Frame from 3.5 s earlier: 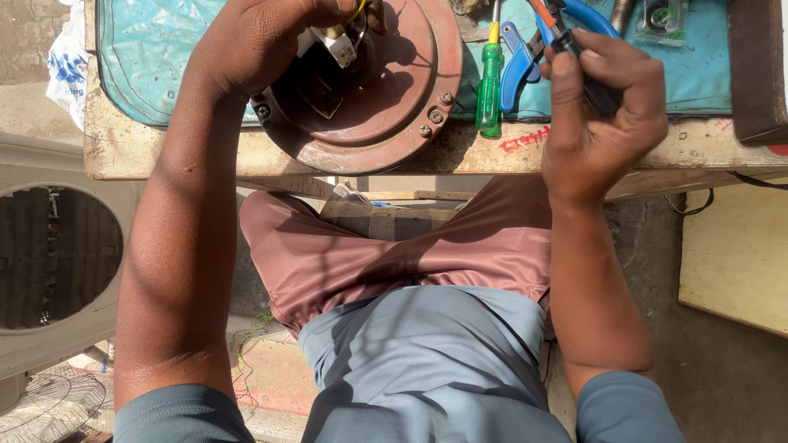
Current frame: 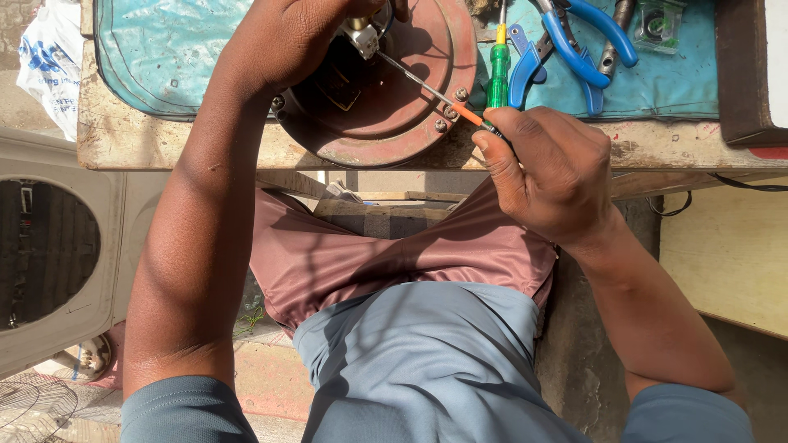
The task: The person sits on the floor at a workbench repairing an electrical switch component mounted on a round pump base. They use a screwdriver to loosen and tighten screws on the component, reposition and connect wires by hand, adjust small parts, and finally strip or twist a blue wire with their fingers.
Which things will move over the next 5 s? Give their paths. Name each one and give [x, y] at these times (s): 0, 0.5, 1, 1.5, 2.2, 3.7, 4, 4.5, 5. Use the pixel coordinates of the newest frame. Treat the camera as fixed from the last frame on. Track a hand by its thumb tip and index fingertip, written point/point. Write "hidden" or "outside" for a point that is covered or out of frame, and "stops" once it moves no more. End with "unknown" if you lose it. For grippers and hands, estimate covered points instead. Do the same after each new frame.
black-handled screwdriver with orange sleeve: [468, 114] [467, 124] [465, 130] [467, 125] [469, 127] [474, 129] [475, 120] [469, 123] outside
right hand: [482, 134]/[492, 119] [476, 142]/[492, 139] [474, 149]/[482, 142] [476, 147]/[478, 137] [493, 145]/[490, 138] [494, 147]/[486, 137] [495, 146]/[499, 123] [491, 145]/[483, 129] [534, 20]/outside

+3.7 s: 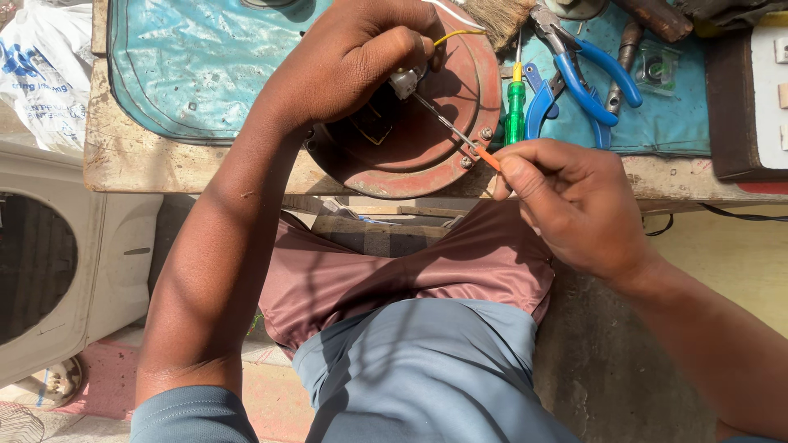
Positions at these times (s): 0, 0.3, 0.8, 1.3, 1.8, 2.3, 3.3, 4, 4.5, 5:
black-handled screwdriver with orange sleeve: [489, 159] [491, 150] [484, 152] [531, 29] hidden hidden [550, 62] stops
round reddish-brown motor base with wired switch component: [401, 102] [402, 100] [398, 97] [398, 95] [412, 98] [415, 98] [389, 96] [394, 96] [386, 99] [386, 98]
left hand: [415, 44]/[427, 49] [415, 41]/[427, 48] [411, 39]/[424, 50] [410, 27]/[390, 14] [424, 65]/[409, 19] [430, 61]/[409, 15] [414, 86]/[393, 73] [393, 89]/[390, 9] [379, 89]/[374, 15] [374, 88]/[372, 14]
right hand: [503, 174]/[495, 163] [504, 173]/[510, 152] [500, 172]/[492, 156] [538, 54]/[545, 33] [463, 92]/[439, 57] [467, 71]/[449, 60] [433, 84]/[433, 65] [418, 78]/[422, 68] [400, 88]/[407, 77] [393, 89]/[402, 84]

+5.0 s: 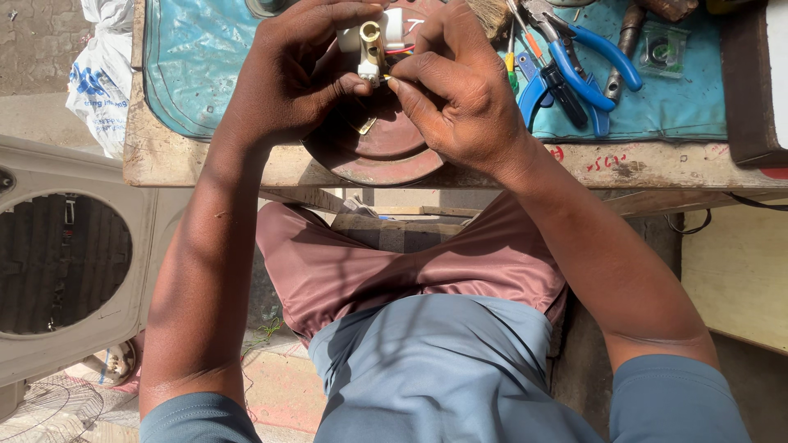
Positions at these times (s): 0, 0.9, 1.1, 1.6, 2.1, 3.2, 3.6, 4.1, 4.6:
black-handled screwdriver with orange sleeve: [534, 47] [537, 45] [542, 52] [484, 150] [477, 144] [482, 145] [481, 147] [481, 143] [514, 4]
round reddish-brown motor base with wired switch component: [387, 96] [390, 92] [390, 91] [397, 95] [399, 94] [404, 91] [404, 91] [402, 92] [396, 90]
left hand: [375, 87]/[370, 17] [395, 102]/[389, 28] [400, 102]/[392, 25] [399, 93]/[393, 26] [398, 90]/[392, 29] [413, 92]/[405, 24] [408, 91]/[403, 22] [410, 91]/[404, 23] [403, 105]/[394, 35]
right hand: [394, 87]/[402, 82] [550, 104]/[559, 74] [558, 102]/[572, 81] [522, 183]/[543, 172] [516, 179]/[530, 168] [510, 182]/[533, 178] [512, 182]/[536, 175] [514, 181]/[533, 170] [527, 42]/[529, 29]

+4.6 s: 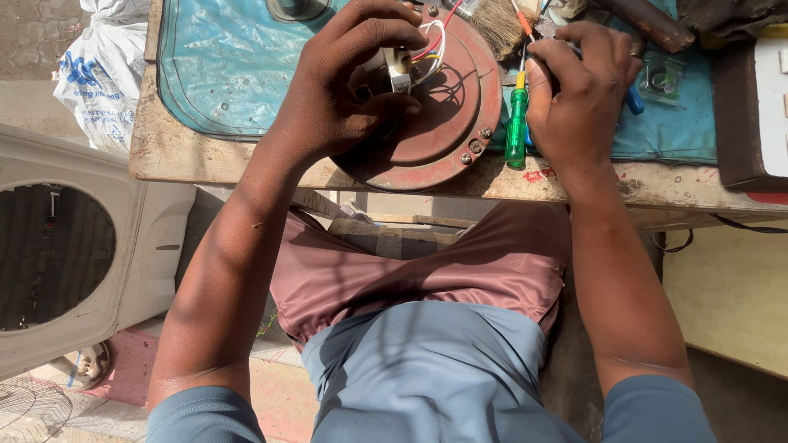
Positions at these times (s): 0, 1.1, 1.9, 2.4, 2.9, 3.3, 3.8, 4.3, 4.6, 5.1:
black-handled screwdriver with orange sleeve: [524, 25] [525, 29] [525, 29] [521, 26] [527, 115] [478, 157] [473, 159] [470, 159] [479, 156] [491, 150]
left hand: [414, 113]/[411, 46] [396, 119]/[390, 53] [399, 136]/[427, 55] [404, 134]/[422, 74] [410, 131]/[415, 72] [419, 117]/[417, 70] [415, 111]/[417, 66] [416, 114]/[418, 65] [422, 114]/[418, 66] [426, 116]/[421, 68]
right hand: [532, 61]/[536, 50] [406, 100]/[409, 90] [411, 94]/[414, 87] [525, 43]/[523, 26] [532, 139]/[548, 116] [491, 184]/[505, 163] [484, 189]/[500, 166] [484, 183]/[494, 166] [491, 177]/[512, 173] [495, 176]/[521, 171]

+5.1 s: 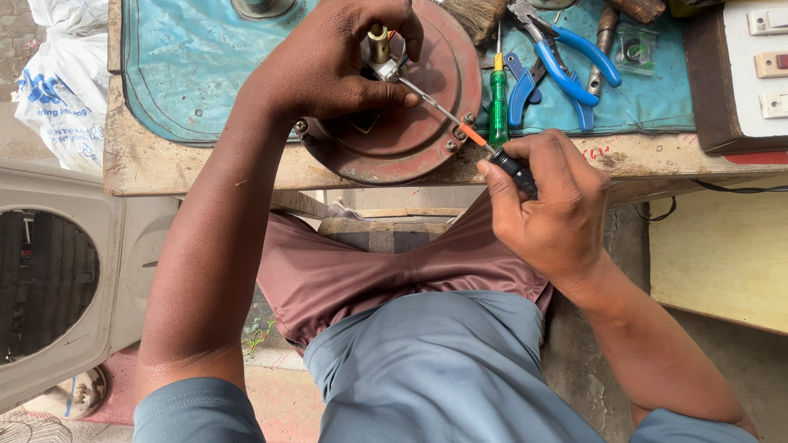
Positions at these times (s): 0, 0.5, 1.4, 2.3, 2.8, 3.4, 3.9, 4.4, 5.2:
black-handled screwdriver with orange sleeve: [474, 135] [474, 138] [475, 150] [486, 134] [482, 144] outside hidden hidden hidden
left hand: [406, 107]/[397, 58] [406, 107]/[400, 58] [414, 106]/[413, 57] [425, 104]/[422, 53] [427, 108]/[423, 55] [421, 100]/outside [413, 39]/[411, 35] [407, 52]/[392, 27] [419, 58]/[410, 26]
right hand: [480, 162]/[506, 154] [481, 166]/[510, 151] [487, 171]/[488, 155] [501, 162]/[505, 138] [498, 160]/[498, 149] [511, 19]/outside [458, 23]/[461, 23] [418, 32]/[414, 3] [437, 45]/[440, 26]

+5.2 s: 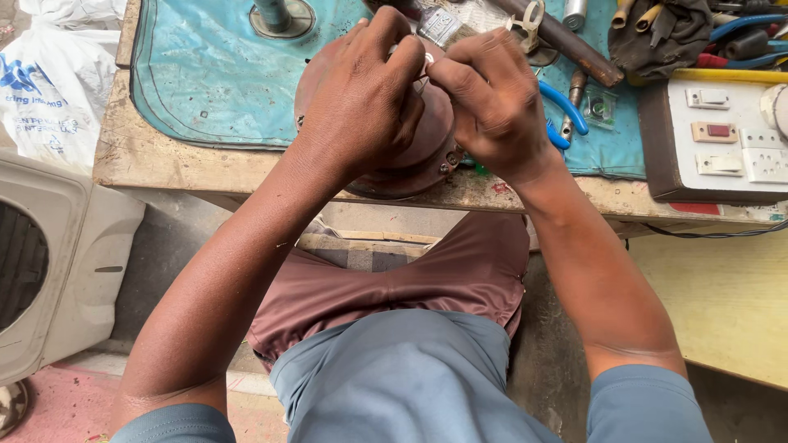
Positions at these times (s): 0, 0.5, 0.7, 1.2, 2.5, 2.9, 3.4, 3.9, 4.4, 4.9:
round reddish-brown motor base with wired switch component: [376, 118] [384, 119] [385, 119] [377, 117] [387, 117] [388, 117] [387, 116] [387, 116] [387, 114] [394, 118]
left hand: [416, 91]/[412, 62] [432, 87]/[435, 72] [438, 89]/[445, 68] [436, 95]/[435, 82] [445, 106]/[439, 85] [448, 104]/[440, 85] [452, 103]/[443, 81] [450, 98]/[441, 79] [444, 101]/[436, 78] [400, 113]/[408, 35]
right hand: [436, 82]/[440, 66] [470, 87]/[475, 69] [473, 84]/[473, 74] [461, 80]/[466, 76] [471, 91]/[470, 85] [490, 91]/[475, 82] [472, 84]/[473, 87] [463, 86]/[466, 82] [454, 93]/[451, 79] [421, 93]/[426, 79]

